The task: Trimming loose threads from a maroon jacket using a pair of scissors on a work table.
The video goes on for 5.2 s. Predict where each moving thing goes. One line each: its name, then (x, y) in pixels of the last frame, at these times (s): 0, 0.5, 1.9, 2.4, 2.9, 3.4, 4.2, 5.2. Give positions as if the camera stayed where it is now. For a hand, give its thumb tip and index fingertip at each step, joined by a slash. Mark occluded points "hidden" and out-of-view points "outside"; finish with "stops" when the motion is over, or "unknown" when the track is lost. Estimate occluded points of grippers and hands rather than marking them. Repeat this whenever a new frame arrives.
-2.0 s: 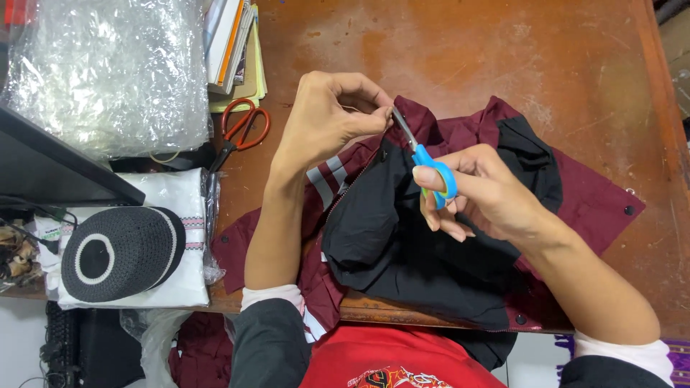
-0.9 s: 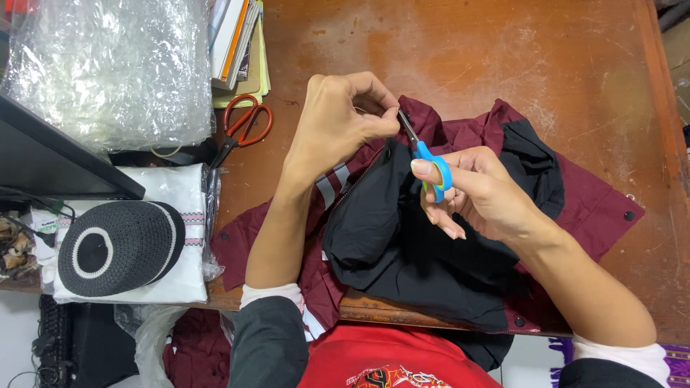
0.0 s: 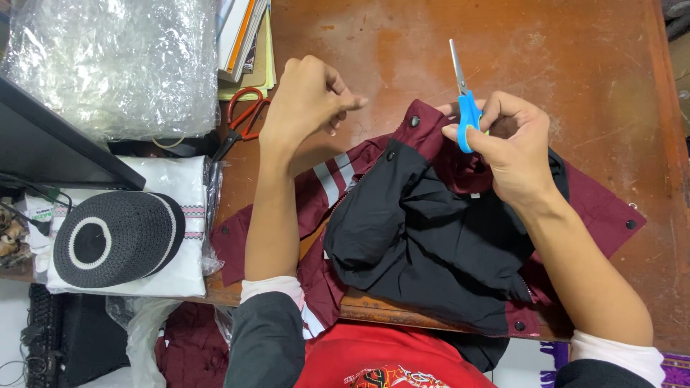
blue-handled scissors: (467, 105) (476, 105) (478, 110) (480, 105) (482, 103) (483, 101) (483, 99) (612, 37)
maroon jacket with black lining: (436, 226) (435, 229) (449, 231) (446, 228) (444, 228) (446, 228) (446, 227) (475, 211)
left hand: (370, 102)/(344, 120) (429, 123)/(418, 113) (452, 131)/(439, 132) (416, 170)/(409, 156) (405, 158)/(408, 151) (438, 124)/(436, 130) (439, 103)/(412, 128) (446, 157)/(467, 146)
right hand: (447, 131)/(488, 139) (450, 132)/(491, 146) (456, 140)/(493, 150) (460, 135)/(494, 146) (460, 133)/(496, 143) (455, 127)/(498, 145) (455, 125)/(496, 143) (581, 48)/(603, 85)

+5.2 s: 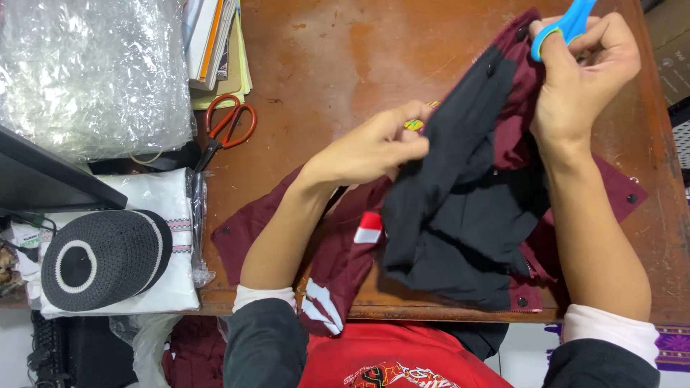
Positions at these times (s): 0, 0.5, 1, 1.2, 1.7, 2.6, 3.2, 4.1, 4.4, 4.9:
blue-handled scissors: (579, 11) (637, 13) (635, 10) (645, 11) (645, 7) (643, 4) (622, 161) (570, 67) (574, 82) (565, 91)
maroon jacket with black lining: (458, 199) (460, 162) (454, 146) (457, 141) (448, 139) (469, 179) (464, 206) (439, 206) (424, 215) (416, 211)
left hand: (423, 148)/(444, 135) (351, 134)/(347, 127) (371, 118)/(357, 110) (363, 97)/(331, 109) (331, 48)/(353, 96) (511, 336)/(532, 334) (436, 153)/(437, 146) (387, 171)/(365, 197) (382, 175)/(354, 196) (338, 147)/(319, 179)
right hand: (549, 25)/(574, 61) (616, 10)/(626, 60) (613, 12)/(633, 57) (621, 6)/(638, 56) (615, 6)/(629, 54) (604, 15)/(645, 36) (627, 198)/(639, 182) (548, 80)/(568, 85) (570, 102)/(580, 95) (567, 99)/(572, 96)

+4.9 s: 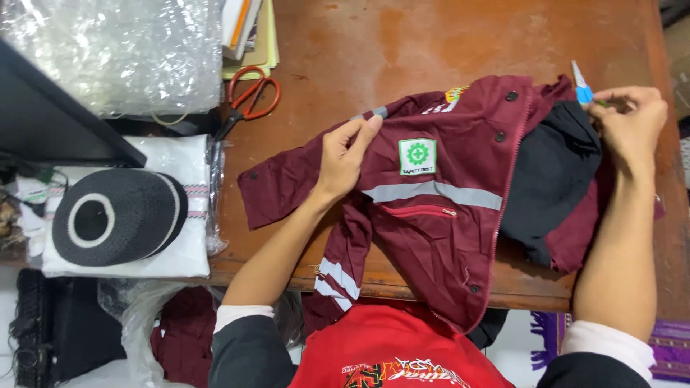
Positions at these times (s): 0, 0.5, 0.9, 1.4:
maroon jacket with black lining: (447, 189) (454, 193) (461, 195) (464, 201)
left hand: (376, 121)/(354, 151) (392, 134)/(371, 161) (409, 198)/(395, 210) (467, 148)/(483, 110)
right hand: (585, 102)/(590, 99) (505, 132)/(509, 129) (510, 134)/(511, 113) (502, 140)/(501, 119)

